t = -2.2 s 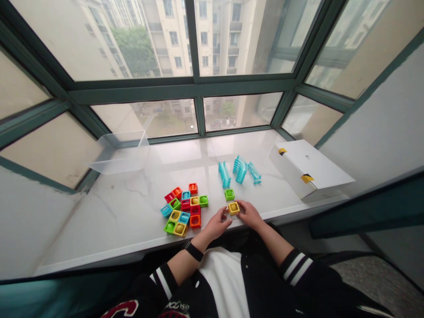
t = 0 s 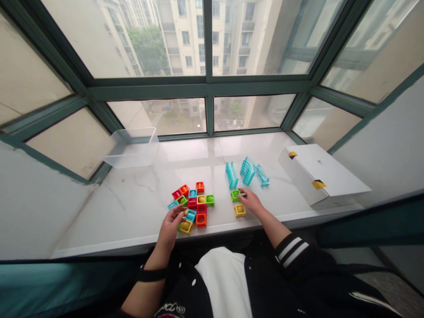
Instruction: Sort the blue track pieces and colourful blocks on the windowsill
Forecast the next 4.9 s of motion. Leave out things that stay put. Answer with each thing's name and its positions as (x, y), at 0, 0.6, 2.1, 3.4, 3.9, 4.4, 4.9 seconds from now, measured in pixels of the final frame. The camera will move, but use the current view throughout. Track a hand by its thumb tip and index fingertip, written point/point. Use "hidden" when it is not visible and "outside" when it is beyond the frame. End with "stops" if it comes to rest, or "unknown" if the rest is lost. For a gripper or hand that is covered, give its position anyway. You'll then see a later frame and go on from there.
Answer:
orange square block: (201, 219) (201, 219) (222, 207) (220, 207) (223, 210) (232, 206) (256, 195)
left hand: (183, 212)/(183, 206) (197, 209)/(202, 205) (202, 211)/(204, 210) (220, 214)/(215, 202) (226, 218)/(220, 207) (224, 220)/(220, 203) (203, 207)/(200, 199)
right hand: (238, 196)/(237, 190) (218, 212)/(213, 211) (224, 210)/(227, 204) (222, 212)/(224, 196) (222, 217)/(222, 200) (229, 213)/(233, 192) (252, 197)/(257, 189)

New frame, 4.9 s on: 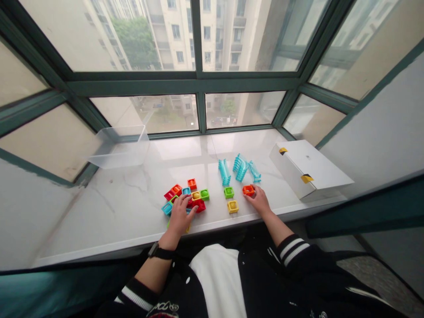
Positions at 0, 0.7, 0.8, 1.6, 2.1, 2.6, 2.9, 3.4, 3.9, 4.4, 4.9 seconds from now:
red square block: (199, 206) (199, 206) (199, 206) (199, 206) (200, 204) (212, 209) (211, 208) (214, 211) (214, 211) (242, 195) (250, 202)
left hand: (196, 206)/(193, 197) (199, 210)/(196, 201) (199, 211)/(196, 201) (195, 211)/(196, 201) (197, 209)/(197, 200) (211, 215)/(208, 201) (213, 216)/(208, 200) (216, 218)/(212, 206) (207, 214)/(211, 205) (196, 208)/(198, 201) (191, 209)/(191, 202)
right hand: (245, 194)/(250, 185) (244, 194)/(248, 186) (244, 194)/(248, 186) (254, 190)/(258, 182) (215, 209)/(213, 196) (216, 215)/(215, 203) (216, 215)/(214, 204) (213, 221)/(211, 202) (216, 216)/(211, 201) (240, 201)/(243, 188) (248, 206)/(252, 196)

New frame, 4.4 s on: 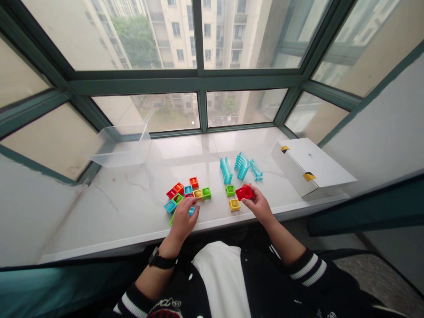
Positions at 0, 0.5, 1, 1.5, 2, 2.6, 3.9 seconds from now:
red square block: (244, 193) (252, 200) stops
right hand: (242, 199)/(245, 186) (249, 204)/(253, 194) (249, 206)/(253, 196) (249, 206)/(254, 195) (248, 190)/(251, 182) (246, 190)/(247, 183) (249, 198)/(253, 193)

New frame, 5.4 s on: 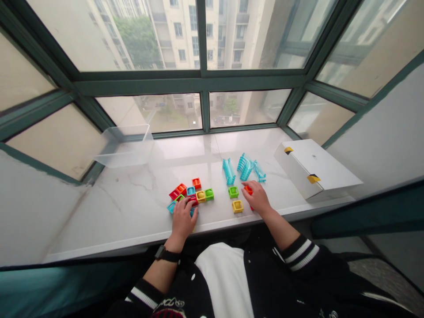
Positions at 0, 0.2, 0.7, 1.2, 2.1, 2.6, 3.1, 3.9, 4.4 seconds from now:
green square block: (209, 194) (209, 194) (208, 200) (213, 197) (220, 205) (225, 203) (241, 192) (238, 187) (234, 188)
left hand: (196, 208)/(196, 202) (196, 208)/(196, 201) (196, 208)/(199, 198) (197, 208)/(201, 201) (220, 212)/(216, 201) (224, 209)/(221, 200) (235, 201)/(233, 190) (232, 196)/(230, 187) (231, 197)/(231, 188)
right hand: (243, 189)/(241, 185) (223, 198)/(219, 189) (211, 203)/(206, 196) (216, 203)/(213, 192) (222, 212)/(222, 199) (227, 210)/(226, 194) (245, 198)/(244, 186) (242, 191)/(239, 181) (238, 192)/(234, 182)

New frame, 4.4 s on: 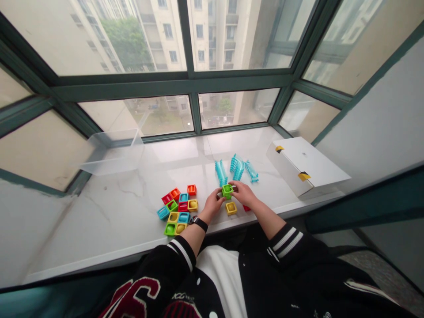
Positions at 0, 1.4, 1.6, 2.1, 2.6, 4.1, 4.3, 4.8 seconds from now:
yellow square block: (180, 229) (180, 229) (180, 229) (180, 229) (180, 229) (186, 228) (191, 226) (199, 217)
left hand: (225, 199)/(224, 189) (225, 198)/(224, 189) (225, 198)/(224, 189) (230, 212)/(225, 201) (230, 215)/(229, 205) (177, 220)/(177, 212) (176, 220)/(179, 215) (174, 220)/(178, 212)
right hand: (232, 194)/(227, 184) (232, 193)/(227, 184) (232, 193)/(227, 184) (231, 193)/(226, 184) (232, 194)/(227, 181) (195, 243)/(186, 230) (198, 236)/(192, 227) (203, 226)/(197, 215)

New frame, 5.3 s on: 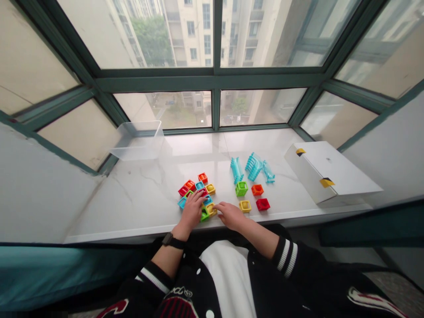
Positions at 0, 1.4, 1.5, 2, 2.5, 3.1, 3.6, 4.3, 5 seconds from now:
yellow square block: (211, 209) (209, 208) (209, 211) (224, 202) (224, 208) (223, 204) (241, 206) (255, 198) (249, 203)
left hand: (199, 205)/(208, 199) (207, 204)/(207, 201) (207, 204)/(207, 201) (204, 204)/(206, 197) (219, 212)/(223, 199) (224, 210)/(221, 201) (243, 216)/(239, 205) (245, 213)/(239, 200) (243, 211)/(241, 201)
right hand: (219, 216)/(212, 209) (213, 216)/(207, 214) (214, 215)/(208, 212) (228, 204)/(224, 194) (228, 206)/(226, 202) (227, 209)/(224, 197) (244, 215)/(240, 197) (256, 207)/(256, 191) (251, 210)/(249, 196)

